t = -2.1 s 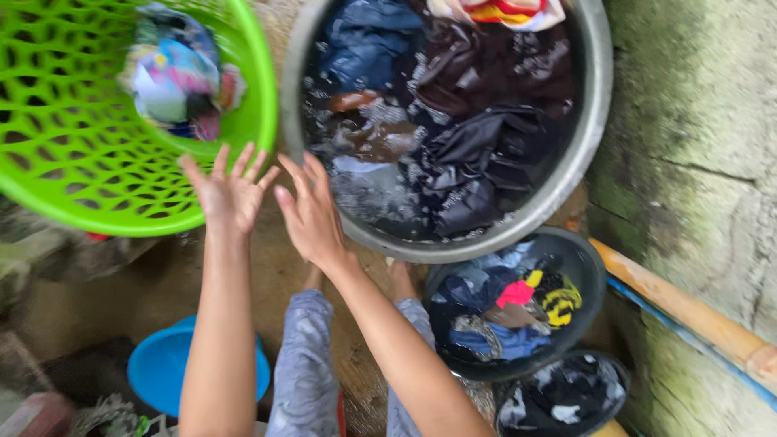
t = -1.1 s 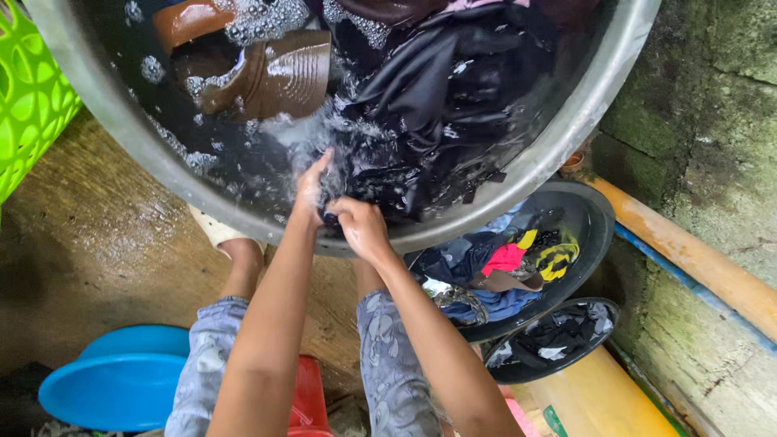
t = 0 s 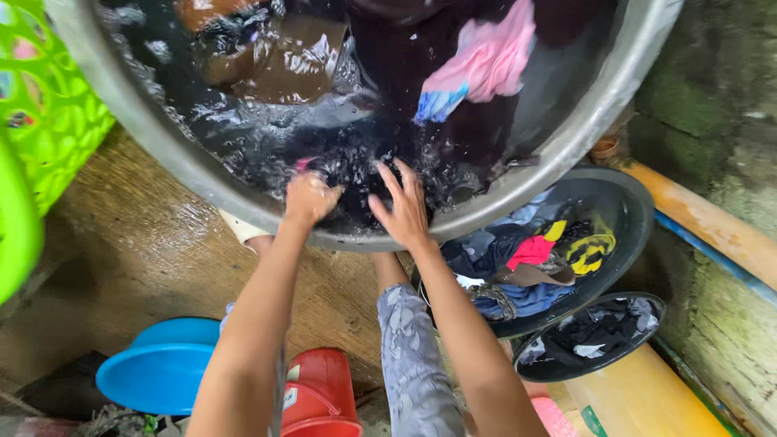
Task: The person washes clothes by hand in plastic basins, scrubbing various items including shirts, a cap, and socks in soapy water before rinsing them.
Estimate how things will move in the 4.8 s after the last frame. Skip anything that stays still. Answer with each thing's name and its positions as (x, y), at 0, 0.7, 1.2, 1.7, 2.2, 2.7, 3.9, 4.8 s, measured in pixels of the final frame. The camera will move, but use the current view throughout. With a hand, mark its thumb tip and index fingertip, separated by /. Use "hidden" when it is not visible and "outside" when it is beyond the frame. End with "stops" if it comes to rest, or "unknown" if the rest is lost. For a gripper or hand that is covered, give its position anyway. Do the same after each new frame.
black garment: (358, 170) (334, 285) (353, 279) (373, 260) (319, 272) (210, 224) hidden hidden
small pink and blue cloth: (480, 63) (480, 63) (480, 63) (480, 63) (480, 63) (480, 63) (482, 122) (399, 163)
left hand: (343, 187)/(333, 173) (308, 254)/(312, 232) (335, 290)/(317, 263) (377, 431)/(387, 380) (262, 235)/(297, 214) (126, 219)/(175, 193) (376, 175)/(364, 161) (387, 176)/(384, 169)
right hand: (374, 206)/(390, 167) (366, 285)/(371, 227) (417, 252)/(391, 235) (373, 219)/(354, 209) (389, 263)/(362, 205) (231, 185)/(201, 148) (448, 151)/(466, 122) (418, 128)/(431, 119)

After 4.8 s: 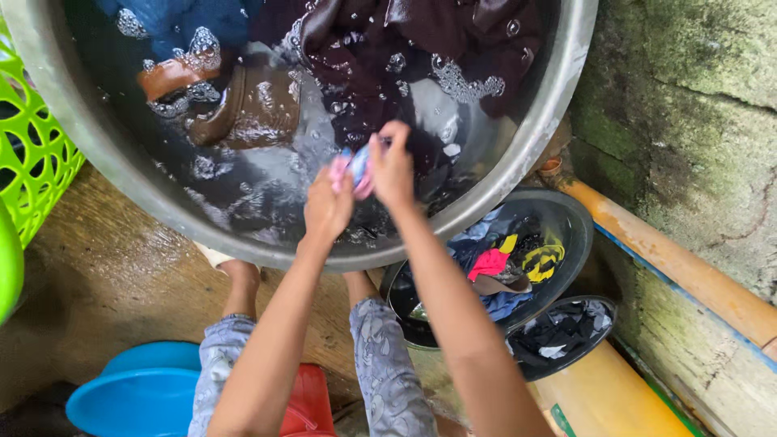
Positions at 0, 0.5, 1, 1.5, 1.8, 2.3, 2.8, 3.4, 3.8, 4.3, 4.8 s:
small pink and blue cloth: (354, 170) (407, 56) (310, 159) (280, 186) (283, 175) (290, 176) (302, 224) (277, 212) (3, 235) outside outside
red, yellow and white cloth: outside outside outside outside outside outside outside outside outside outside (461, 42)
dark brown garment: (425, 55) (425, 55) (388, 64) (317, 114) (334, 125) (353, 128) (320, 131) stops
left hand: (345, 181)/(343, 174) (366, 75)/(379, 38) (297, 184)/(296, 172) (291, 170)/(304, 166) (294, 197)/(281, 178) (294, 182)/(288, 180) (254, 224)/(254, 213) (230, 219)/(256, 202) outside (277, 134)/(268, 96) (390, 172)/(389, 143)
right hand: (372, 136)/(386, 127) (497, 24)/outside (362, 159)/(368, 146) (270, 246)/(282, 240) (417, 136)/(435, 129) (345, 189)/(359, 161) (330, 221)/(304, 191) (196, 252)/(205, 262) outside (341, 138)/(340, 98) (451, 71)/(481, 22)

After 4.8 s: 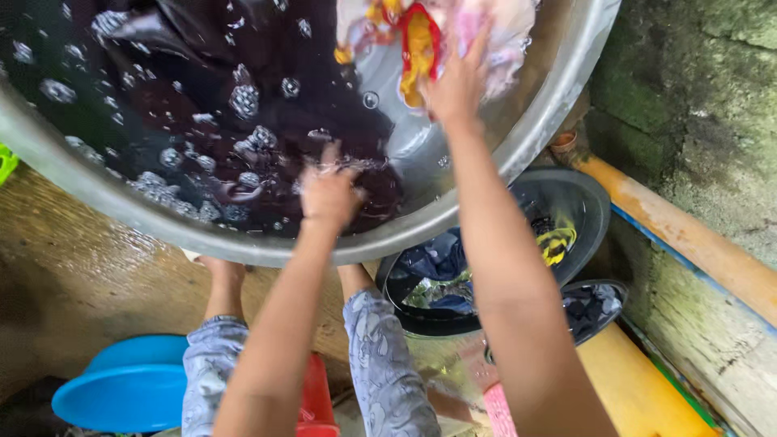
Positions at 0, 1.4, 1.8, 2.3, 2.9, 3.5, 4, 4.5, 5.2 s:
red, yellow and white cloth: (431, 49) (345, 134) (322, 203) (248, 285) (306, 327) (271, 298) (29, 266) outside outside
dark blue garment: (404, 68) (404, 68) (404, 68) (404, 68) (404, 68) (404, 68) (404, 68) (404, 68) (422, 135)
left hand: (363, 199)/(360, 166) (312, 182)/(310, 165) (333, 244)/(331, 231) (172, 280)/(191, 252) (275, 361)/(292, 315) (310, 373)/(311, 354) outside (138, 250)/(106, 219) (362, 163)/(352, 152)
right hand: (423, 81)/(452, 24) (371, 182)/(376, 153) (357, 233)/(387, 170) (278, 367)/(291, 299) (321, 291)/(294, 257) (253, 254)/(243, 267) (112, 237)/(101, 229) (312, 196)/(301, 169) (380, 200)/(397, 192)

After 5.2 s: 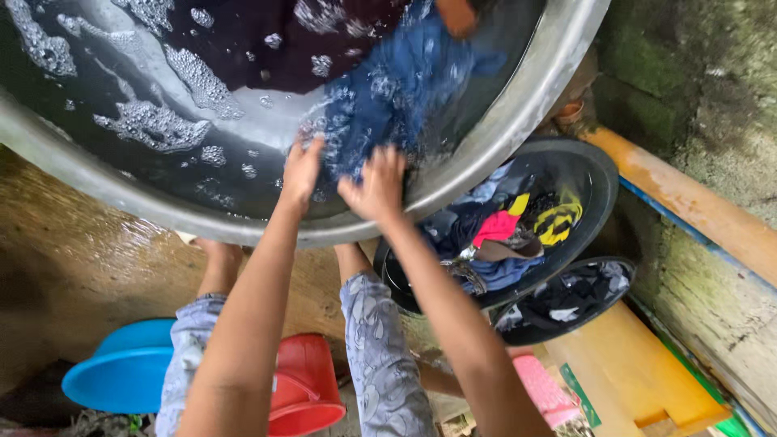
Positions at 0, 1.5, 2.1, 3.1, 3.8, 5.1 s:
dark blue garment: (382, 103) (245, 195) (225, 259) (229, 198) (254, 205) hidden
left hand: (322, 137)/(313, 127) (266, 246)/(261, 221) (238, 307)/(200, 262) (203, 388)/(170, 286) (208, 349)/(113, 318) (360, 157)/(363, 117)
right hand: (343, 177)/(362, 169) (303, 249)/(338, 172) (222, 288)/(221, 257) (285, 228)/(252, 212) (238, 238)/(203, 208) (405, 88)/(414, 7)

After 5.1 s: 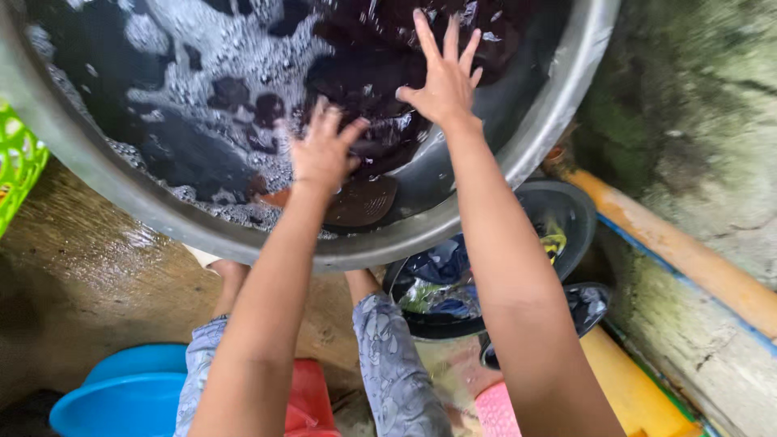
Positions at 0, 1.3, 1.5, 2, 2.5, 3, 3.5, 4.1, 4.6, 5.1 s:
dark brown garment: (376, 103) (294, 118) (281, 127) (278, 176) (340, 214) (331, 225) (322, 246) outside outside outside
dark brown garment: (437, 30) (437, 30) (437, 30) (437, 30) (437, 30) (437, 30) (437, 30) (437, 30) (437, 30) (251, 115)
left hand: (356, 165)/(360, 124) (271, 157)/(246, 109) (239, 145)/(229, 109) (271, 158)/(243, 142) (305, 272)/(314, 239) (298, 290)/(232, 195) (286, 322)/(255, 299) outside (245, 170)/(247, 91) (260, 171)/(246, 168)
right hand: (405, 98)/(417, 17) (295, 171)/(314, 92) (299, 164)/(314, 129) (260, 286)/(268, 229) (377, 205)/(368, 184) (384, 215)/(351, 220) (271, 236)/(250, 230) outside (302, 202)/(315, 152) (324, 188)/(338, 151)

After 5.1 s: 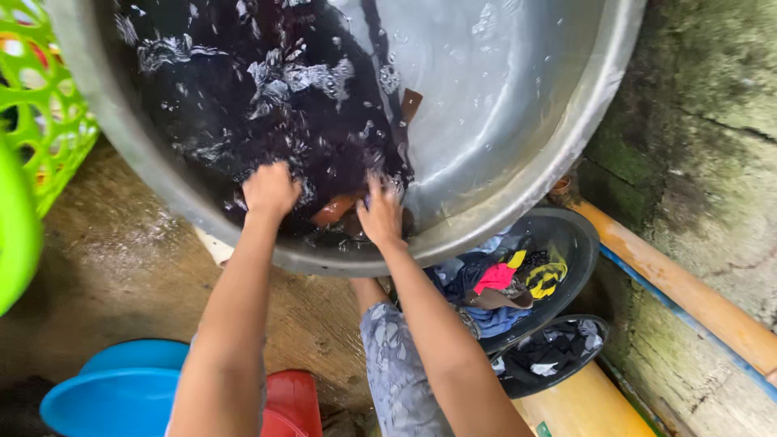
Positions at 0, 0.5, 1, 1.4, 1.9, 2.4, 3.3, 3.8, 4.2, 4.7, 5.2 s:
dark brown garment: (297, 127) (364, 283) (322, 329) (363, 326) (371, 325) (259, 276) (252, 290) (210, 253) outside stops
brown cap: (337, 216) (337, 216) (337, 216) (337, 216) (337, 216) (337, 216) (337, 216) (337, 216) (337, 216) (332, 90) (311, 183)
left hand: (298, 181)/(284, 177) (353, 316)/(361, 299) (305, 273)/(306, 242) (372, 353)/(372, 322) (357, 385)/(365, 352) (198, 262)/(222, 243) (242, 281)/(265, 274) (182, 254)/(196, 246) outside (325, 140)/(294, 116) (295, 197)/(321, 186)
right hand: (356, 202)/(373, 168) (341, 263)/(366, 204) (350, 299)/(335, 270) (371, 256)/(345, 231) (380, 264)/(364, 255) (331, 246)/(306, 207) (345, 199)/(310, 179) (226, 198)/(233, 168) (99, 155)/(122, 98) (332, 138)/(363, 126) (347, 215)/(346, 206)

